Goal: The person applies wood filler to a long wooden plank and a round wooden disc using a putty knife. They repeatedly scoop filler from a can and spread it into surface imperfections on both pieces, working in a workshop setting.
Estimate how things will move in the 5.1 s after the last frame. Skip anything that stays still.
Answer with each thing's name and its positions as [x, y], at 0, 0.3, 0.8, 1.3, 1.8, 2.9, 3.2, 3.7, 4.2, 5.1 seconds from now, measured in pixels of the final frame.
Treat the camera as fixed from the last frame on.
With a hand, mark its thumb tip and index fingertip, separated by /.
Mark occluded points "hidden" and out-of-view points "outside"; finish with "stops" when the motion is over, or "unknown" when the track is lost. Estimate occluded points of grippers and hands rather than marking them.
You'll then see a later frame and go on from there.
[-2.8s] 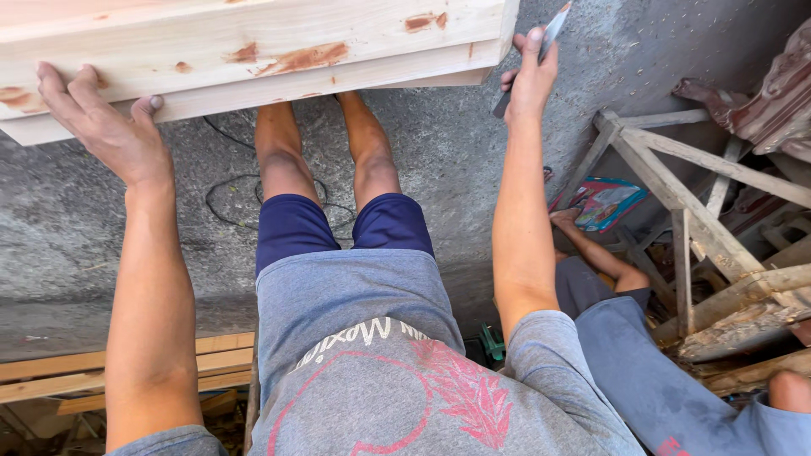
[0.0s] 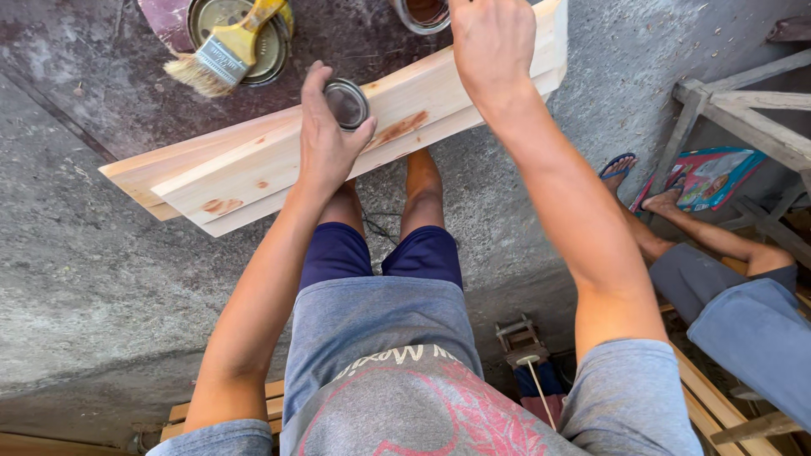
putty knife with dark handle: hidden [459, 9] [526, 136] [523, 124] [525, 119] [547, 122] [530, 108] [534, 113] [539, 117] [512, 127]
round metal can lid: [342, 104] [367, 77] [435, 30] [417, 17] [436, 37] stops
left hand: [373, 121]/[325, 67] [395, 100]/[350, 27] [414, 51]/outside [398, 59]/outside [406, 138]/[431, 93] [405, 128]/[431, 90] [404, 127]/[429, 90] [405, 124]/[431, 88] [404, 124]/[433, 89] [415, 131]/[430, 90]
right hand: [466, 10]/[463, 3] [477, 21]/[470, 2] [518, 157]/[529, 146] [512, 139]/[530, 125] [510, 133]/[534, 120] [535, 130]/[552, 116] [514, 129]/[535, 115] [537, 135]/[553, 119] [527, 131]/[543, 117] [485, 139]/[519, 129]

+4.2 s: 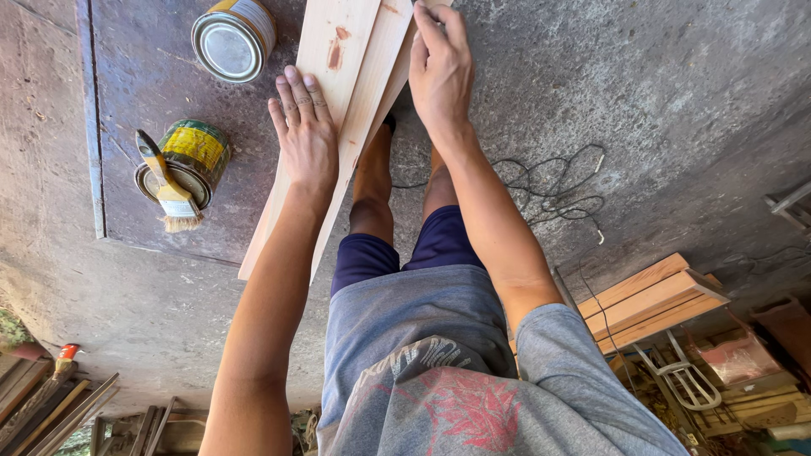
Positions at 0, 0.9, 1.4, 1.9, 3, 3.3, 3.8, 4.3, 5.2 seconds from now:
putty knife with dark handle: [418, 5] [395, 44] [387, 28] [387, 30] [382, 50] [398, 48] [426, 43] [455, 39] [441, 20]
left hand: [315, 121]/[305, 76] [332, 118]/[308, 77] [342, 119]/[307, 80] [326, 122]/[308, 78] [324, 118]/[304, 76] [319, 121]/[305, 78] [322, 123]/[306, 80] [321, 127]/[311, 84] [327, 130]/[317, 89]
right hand: [421, 30]/[420, 2] [383, 78]/[398, 42] [379, 64]/[395, 28] [379, 62]/[391, 25] [386, 90]/[387, 57] [434, 47]/[430, 12] [440, 51]/[428, 19] [465, 54]/[458, 27] [452, 57]/[446, 21]

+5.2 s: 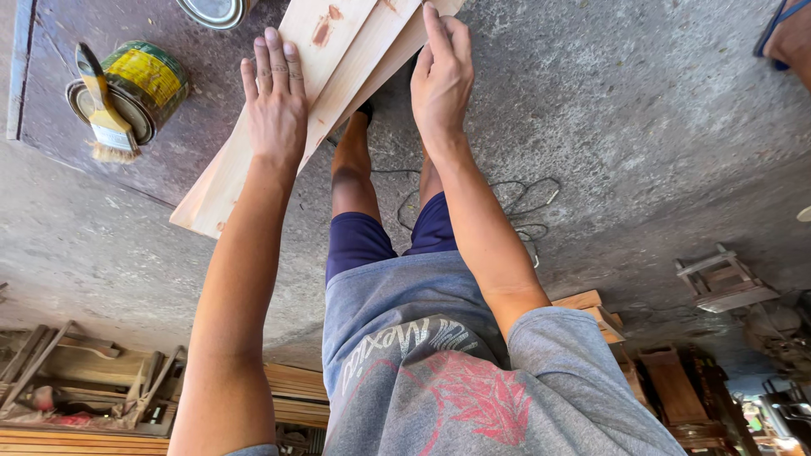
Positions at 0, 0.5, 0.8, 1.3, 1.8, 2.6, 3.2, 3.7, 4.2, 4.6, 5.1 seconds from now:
putty knife with dark handle: [426, 4] [432, 8] [408, 9] [389, 15] [391, 9] outside outside outside outside outside [422, 14]
round metal can lid: [209, 6] [209, 6] [209, 6] [209, 6] [209, 6] [209, 6] outside outside [100, 88] [111, 64] outside
left hand: [290, 90]/[285, 43] [295, 73]/[286, 21] [302, 61]/[293, 6] [301, 61]/[294, 7] [305, 56]/[298, 4] [304, 55]/[296, 0] [261, 19]/outside [246, 16]/outside [205, 92]/[126, 50] [207, 77]/[117, 26] [252, 13]/outside
right hand: [431, 45]/[430, 6] [413, 22]/outside [402, 16]/outside [381, 31]/outside [383, 6]/outside [430, 28]/outside [476, 30]/outside [339, 7]/outside outside outside [420, 44]/[425, 26]

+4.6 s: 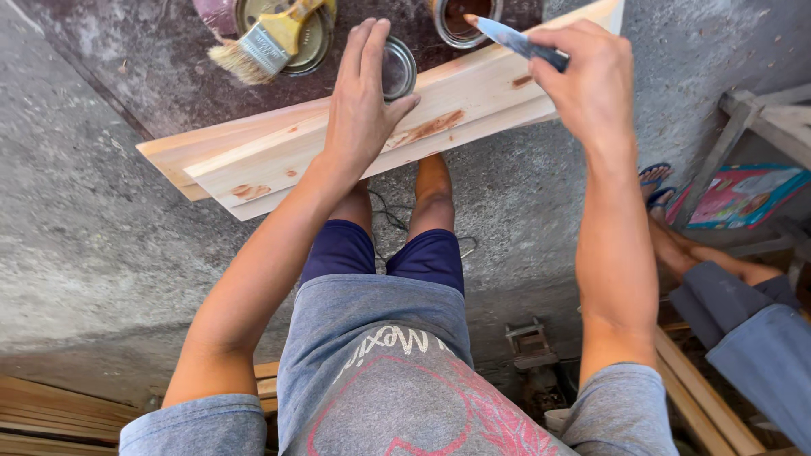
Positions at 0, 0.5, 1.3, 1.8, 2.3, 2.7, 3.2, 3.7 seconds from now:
putty knife with dark handle: [522, 44] [601, 140] [599, 112] [578, 112] [595, 103] [567, 121] [555, 111] [560, 121]
round metal can lid: [389, 68] [531, 50] [613, 87] stops
left hand: [415, 101]/[383, 21] [469, 62]/[494, 19] [484, 102]/[528, 72] [487, 104]/[527, 71] [484, 109]/[522, 70] [486, 105]/[526, 69] [487, 107]/[525, 71] [493, 112]/[522, 73]
right hand: [539, 63]/[540, 38] [588, 158]/[599, 148] [577, 132]/[606, 118] [561, 135]/[582, 119] [578, 126]/[596, 110] [543, 139]/[569, 125] [527, 127]/[551, 115] [534, 134]/[565, 120]

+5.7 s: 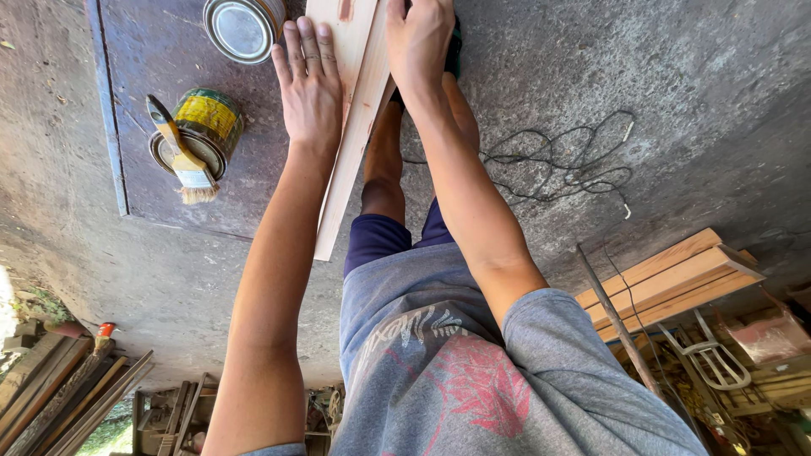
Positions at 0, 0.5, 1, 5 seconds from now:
putty knife with dark handle: hidden [376, 64] [403, 40] hidden
left hand: [324, 74]/[317, 23] [324, 74]/[316, 23] [323, 79]/[320, 27] [336, 68]/[335, 53]

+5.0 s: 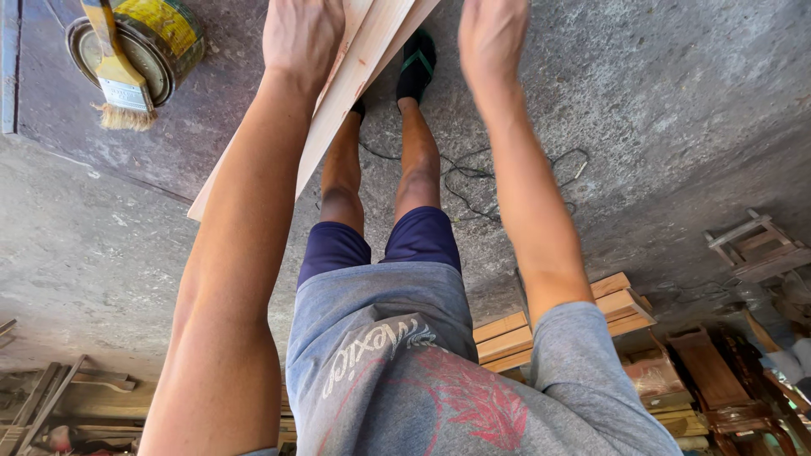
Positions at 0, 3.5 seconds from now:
left hand: [317, 16]/outside outside
right hand: outside [372, 13]/outside

